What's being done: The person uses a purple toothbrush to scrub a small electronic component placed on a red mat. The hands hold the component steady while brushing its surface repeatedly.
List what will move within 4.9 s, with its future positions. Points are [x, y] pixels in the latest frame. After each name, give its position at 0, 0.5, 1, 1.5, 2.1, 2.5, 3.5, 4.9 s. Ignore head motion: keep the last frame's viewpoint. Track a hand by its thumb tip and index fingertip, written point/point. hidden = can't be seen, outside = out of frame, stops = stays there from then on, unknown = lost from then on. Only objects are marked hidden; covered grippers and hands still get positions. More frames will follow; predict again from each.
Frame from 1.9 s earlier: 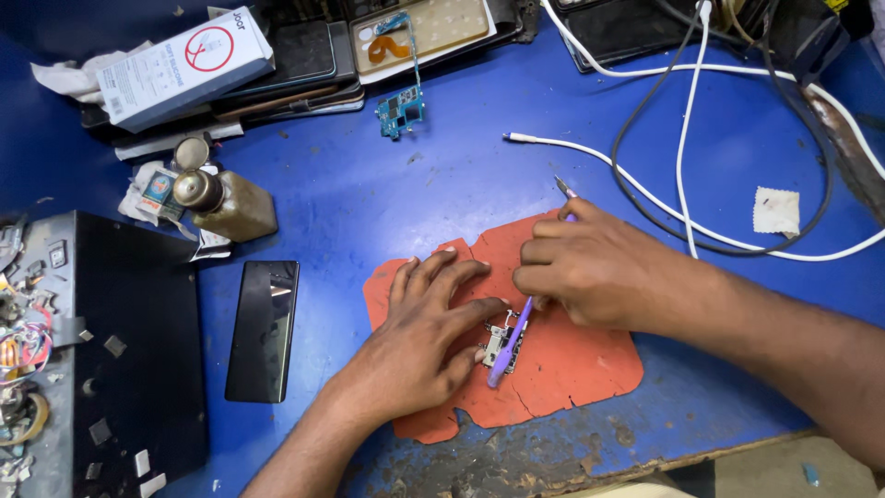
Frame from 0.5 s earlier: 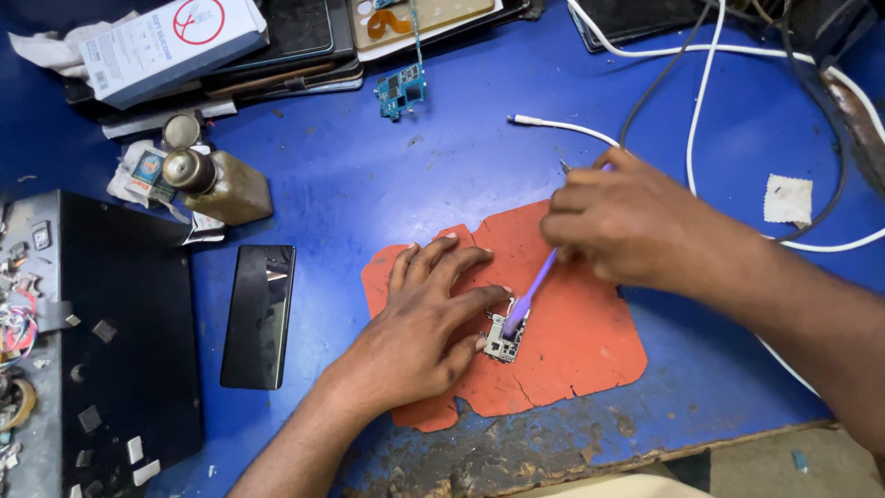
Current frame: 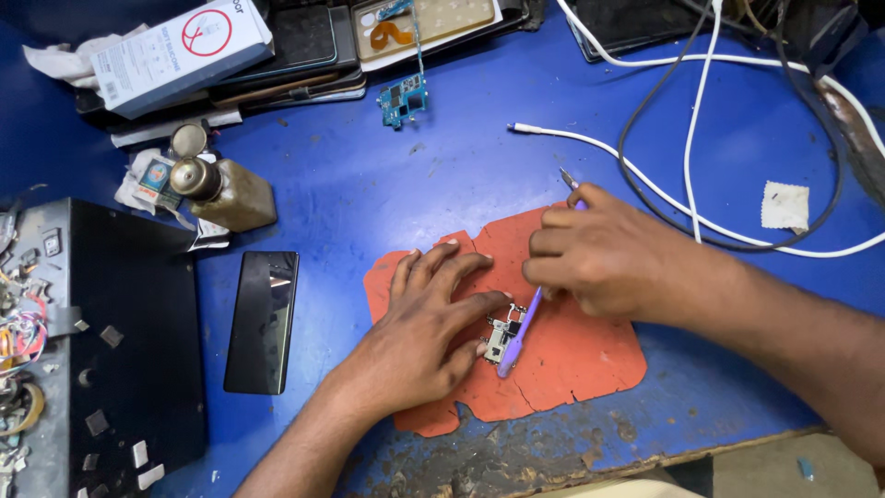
purple toothbrush: [538, 293] [556, 259] [543, 285] [541, 275] [548, 263] [532, 300] [532, 297] [560, 254]

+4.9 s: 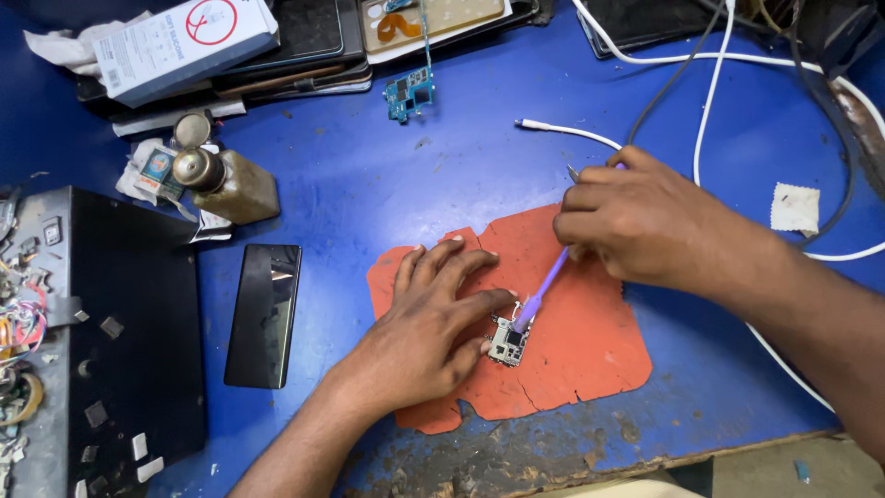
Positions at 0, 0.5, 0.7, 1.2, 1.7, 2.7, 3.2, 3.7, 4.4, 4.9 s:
purple toothbrush: [566, 253] [535, 296] [548, 270] [548, 270] [535, 293] [533, 300] [554, 255] [533, 296] [544, 276] [545, 273]
right hand: [590, 270]/[560, 259] [581, 283]/[558, 274] [575, 272]/[558, 267] [572, 277]/[562, 272] [577, 280]/[555, 274] [570, 282]/[556, 278] [572, 271]/[561, 264] [571, 282]/[546, 279] [569, 278]/[561, 273] [578, 273]/[555, 267]

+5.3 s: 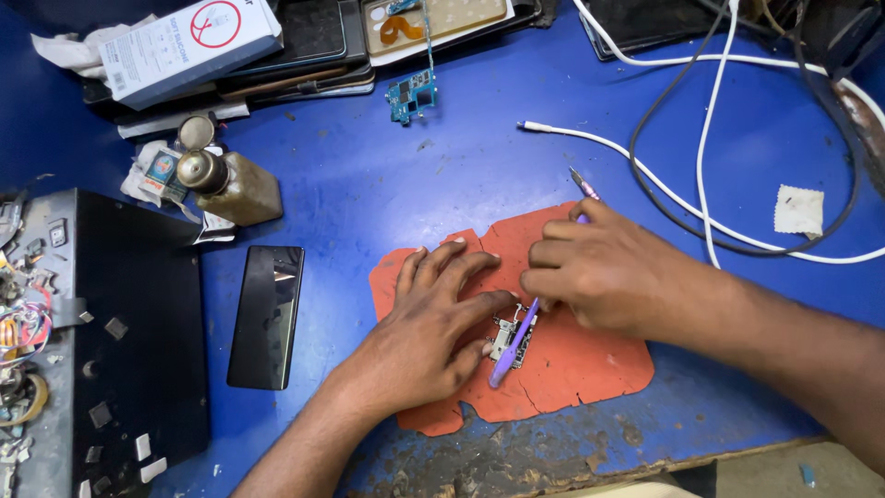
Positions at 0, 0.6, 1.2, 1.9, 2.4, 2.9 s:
purple toothbrush: [535, 303] [542, 288] [546, 279] [542, 298] [563, 263] [557, 279]
right hand: [574, 288]/[557, 282] [580, 279]/[558, 273] [579, 278]/[550, 268] [582, 283]/[559, 277] [584, 266]/[569, 263] [593, 279]/[571, 273]

